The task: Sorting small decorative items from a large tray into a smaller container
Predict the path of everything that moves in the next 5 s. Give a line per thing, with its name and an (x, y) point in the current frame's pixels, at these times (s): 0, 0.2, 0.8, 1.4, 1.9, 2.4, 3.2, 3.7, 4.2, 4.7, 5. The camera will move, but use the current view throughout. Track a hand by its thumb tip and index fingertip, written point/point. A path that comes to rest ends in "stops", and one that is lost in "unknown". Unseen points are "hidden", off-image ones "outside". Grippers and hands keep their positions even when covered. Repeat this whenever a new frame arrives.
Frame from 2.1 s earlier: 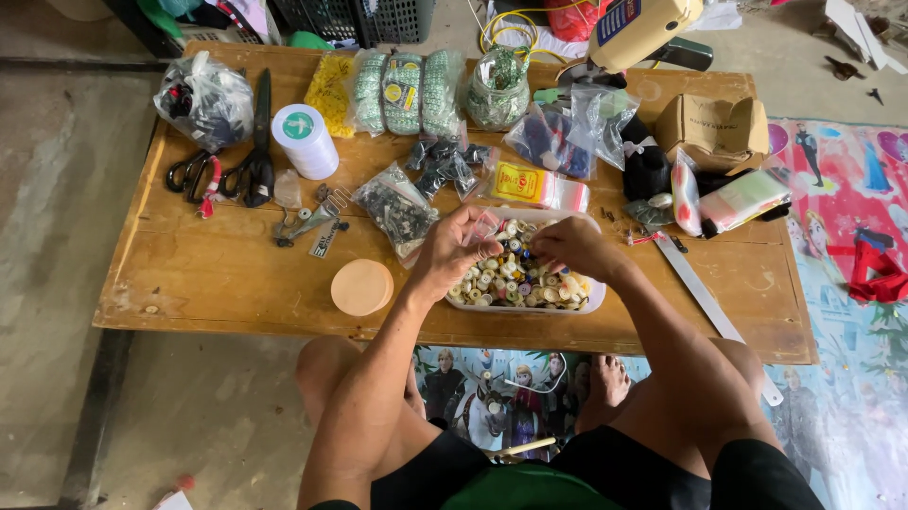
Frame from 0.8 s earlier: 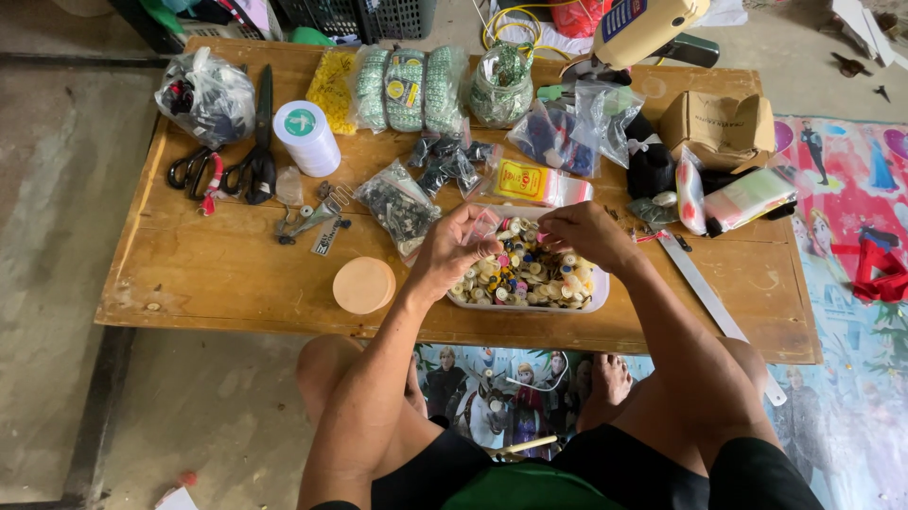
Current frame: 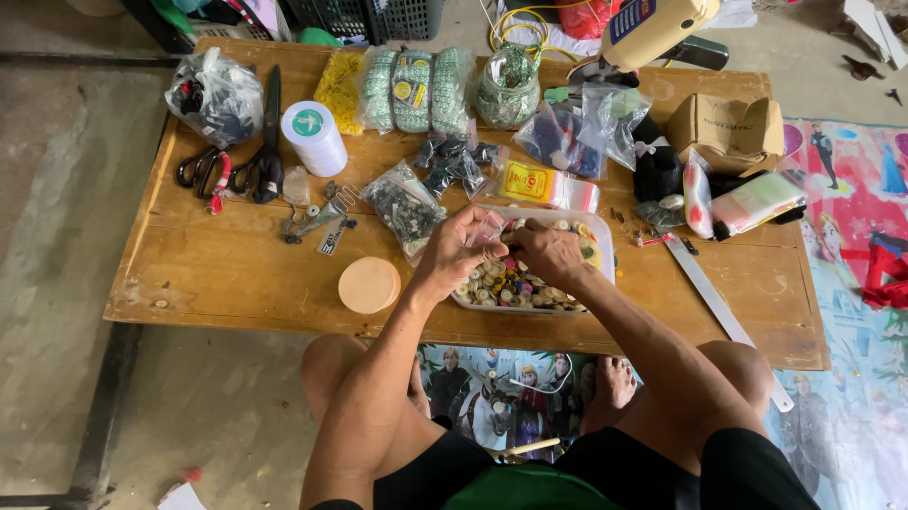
small clear plastic bag: (485, 234) (487, 235) (514, 251) (495, 235) (492, 237) (492, 232) (490, 234) (491, 234) (491, 234) (511, 248) (517, 254)
left hand: (509, 250)/(498, 226) (515, 255)/(502, 226) (540, 277)/(531, 247) (520, 258)/(508, 224) (523, 258)/(510, 227) (519, 254)/(509, 228) (518, 254)/(508, 223) (517, 256)/(508, 227) (517, 254)/(508, 227) (537, 275)/(524, 247) (538, 275)/(527, 247)
right hand: (517, 255)/(517, 244) (526, 254)/(526, 246) (537, 247)/(535, 231) (562, 238)/(557, 235) (528, 251)/(530, 248) (543, 230)/(529, 229) (531, 251)/(526, 248) (517, 274)/(521, 276) (526, 286)/(522, 278) (549, 245)/(547, 221) (532, 250)/(522, 233)

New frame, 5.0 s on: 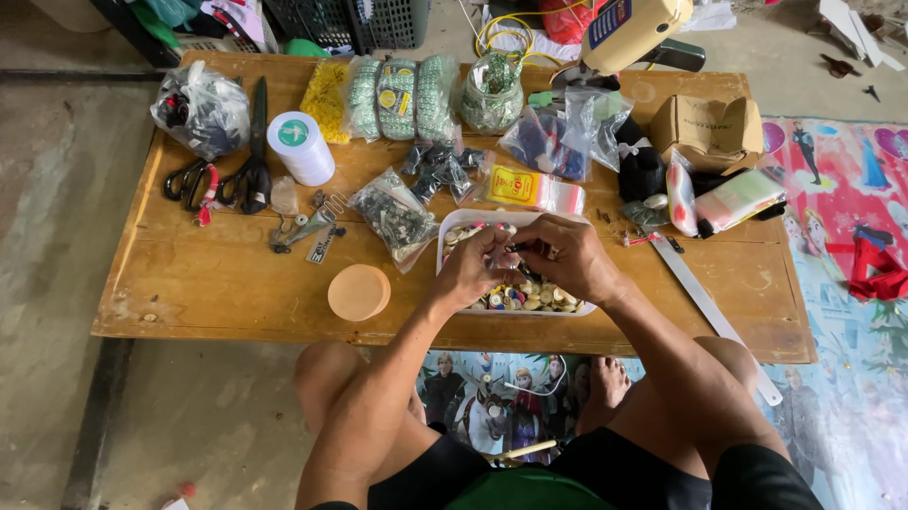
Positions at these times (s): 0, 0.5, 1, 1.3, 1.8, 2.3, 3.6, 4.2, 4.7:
small clear plastic bag: (504, 258) (484, 242) (481, 240) (481, 239) (475, 237) (477, 239) (474, 233) (471, 226) (477, 223)
left hand: (525, 279)/(514, 251) (511, 257)/(499, 231) (510, 260)/(500, 231) (510, 258)/(498, 231) (499, 253)/(490, 228) (501, 256)/(492, 231) (501, 249)/(488, 228) (494, 237)/(483, 218) (500, 233)/(489, 215)
right hand: (517, 254)/(507, 237) (547, 250)/(541, 248) (519, 278)/(505, 262) (513, 275)/(504, 255) (526, 242)/(518, 242) (498, 271)/(503, 261) (539, 255)/(533, 248) (536, 238)/(524, 236) (502, 273)/(496, 263)

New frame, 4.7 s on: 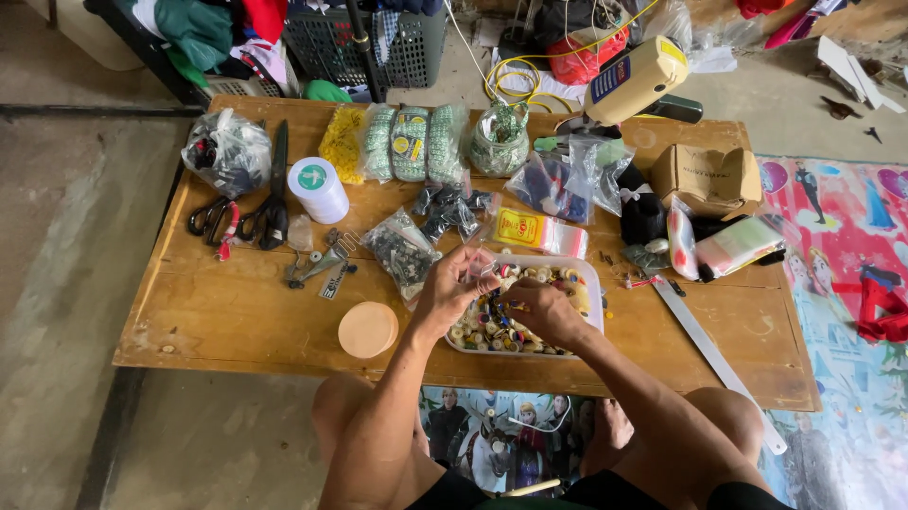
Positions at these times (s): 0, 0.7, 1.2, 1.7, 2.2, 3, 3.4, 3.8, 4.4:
small clear plastic bag: (480, 271) (462, 261) (461, 263) (465, 264) stops
left hand: (501, 282)/(492, 262) (483, 269)/(473, 251) (486, 274)/(478, 254) stops
right hand: (504, 313)/(499, 303) (510, 304)/(503, 302) (535, 297)/(530, 292) (528, 298)/(526, 293) (532, 312)/(524, 303) (509, 323)/(504, 308) (503, 333)/(500, 321) (531, 307)/(526, 301) (512, 319)/(505, 325)

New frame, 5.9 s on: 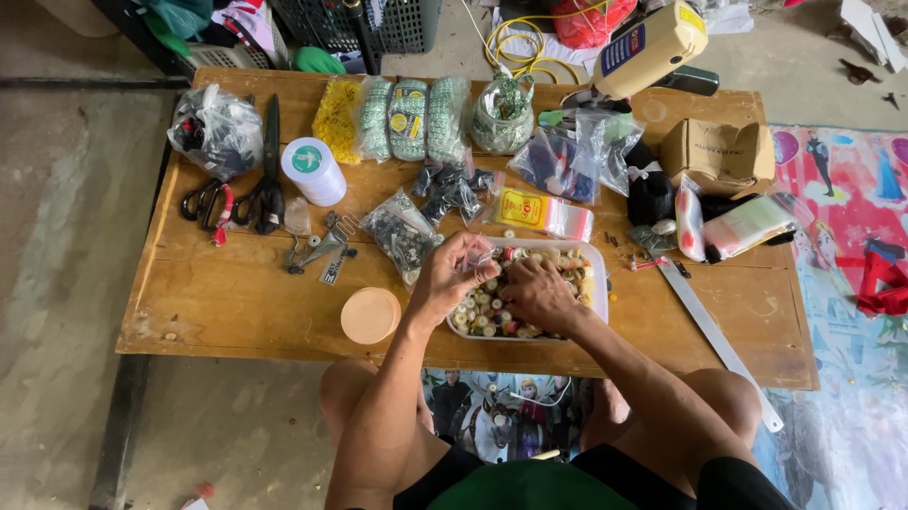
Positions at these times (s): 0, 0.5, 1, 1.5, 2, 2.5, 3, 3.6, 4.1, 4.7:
small clear plastic bag: (477, 259) (502, 268) (506, 270) (481, 259) (482, 260) (510, 276) (494, 265) (500, 267) (514, 278) (520, 277)
left hand: (498, 272)/(490, 248) (521, 294)/(507, 268) (529, 290)/(514, 266) (502, 274)/(490, 248) (505, 276)/(493, 251) (535, 299)/(521, 274) (520, 276)/(509, 256) (522, 283)/(508, 262) (542, 294)/(530, 273) (532, 292)/(536, 292)
right hand: (510, 308)/(510, 301) (537, 279)/(537, 269) (543, 263)/(535, 251) (531, 282)/(530, 273) (533, 271)/(533, 269) (537, 273)/(538, 264) (539, 290)/(538, 283) (542, 268)/(538, 265) (534, 268)/(530, 259) (530, 279)/(530, 274)

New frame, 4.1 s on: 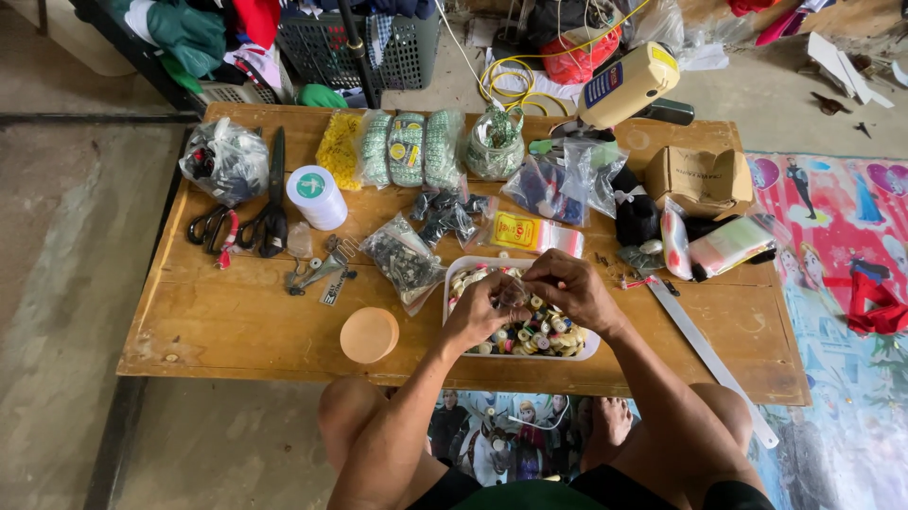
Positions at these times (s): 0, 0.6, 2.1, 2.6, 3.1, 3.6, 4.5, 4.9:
small clear plastic bag: (508, 296) (513, 295) (499, 291) (503, 294) (502, 305) (502, 296) (470, 270) (469, 271)
left hand: (535, 312)/(524, 292) (526, 309)/(529, 310) (520, 297)/(524, 290) (521, 303)/(522, 301) (526, 325)/(522, 291) (527, 319)/(514, 292) (495, 290)/(478, 273) (495, 291)/(477, 272)
right hand: (527, 286)/(523, 278) (523, 297)/(523, 292) (510, 298)/(507, 286) (505, 305)/(506, 293) (509, 311)/(507, 306) (507, 319)/(510, 304) (501, 319)/(484, 316) (522, 292)/(517, 291)

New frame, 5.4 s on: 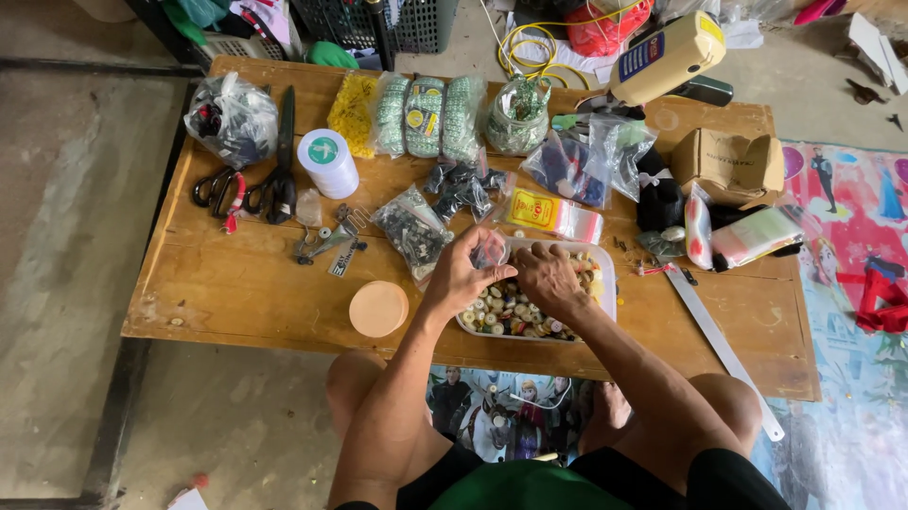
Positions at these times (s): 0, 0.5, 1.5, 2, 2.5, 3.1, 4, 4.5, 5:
small clear plastic bag: (490, 251) (487, 250) (514, 271) (507, 269) (481, 245) (486, 246) stops
left hand: (515, 274)/(500, 250) (515, 272)/(499, 249) (541, 292)/(526, 270) (520, 274)/(522, 254) (507, 255)/(492, 238) (509, 256)/(495, 240) stops
right hand: (522, 274)/(523, 270) (518, 276)/(524, 274) (541, 269)/(545, 254) (566, 245)/(564, 238) (541, 288)/(551, 275) (526, 271)/(517, 266) (574, 260)/(558, 259) (558, 274)/(562, 268) (547, 264)/(532, 260)

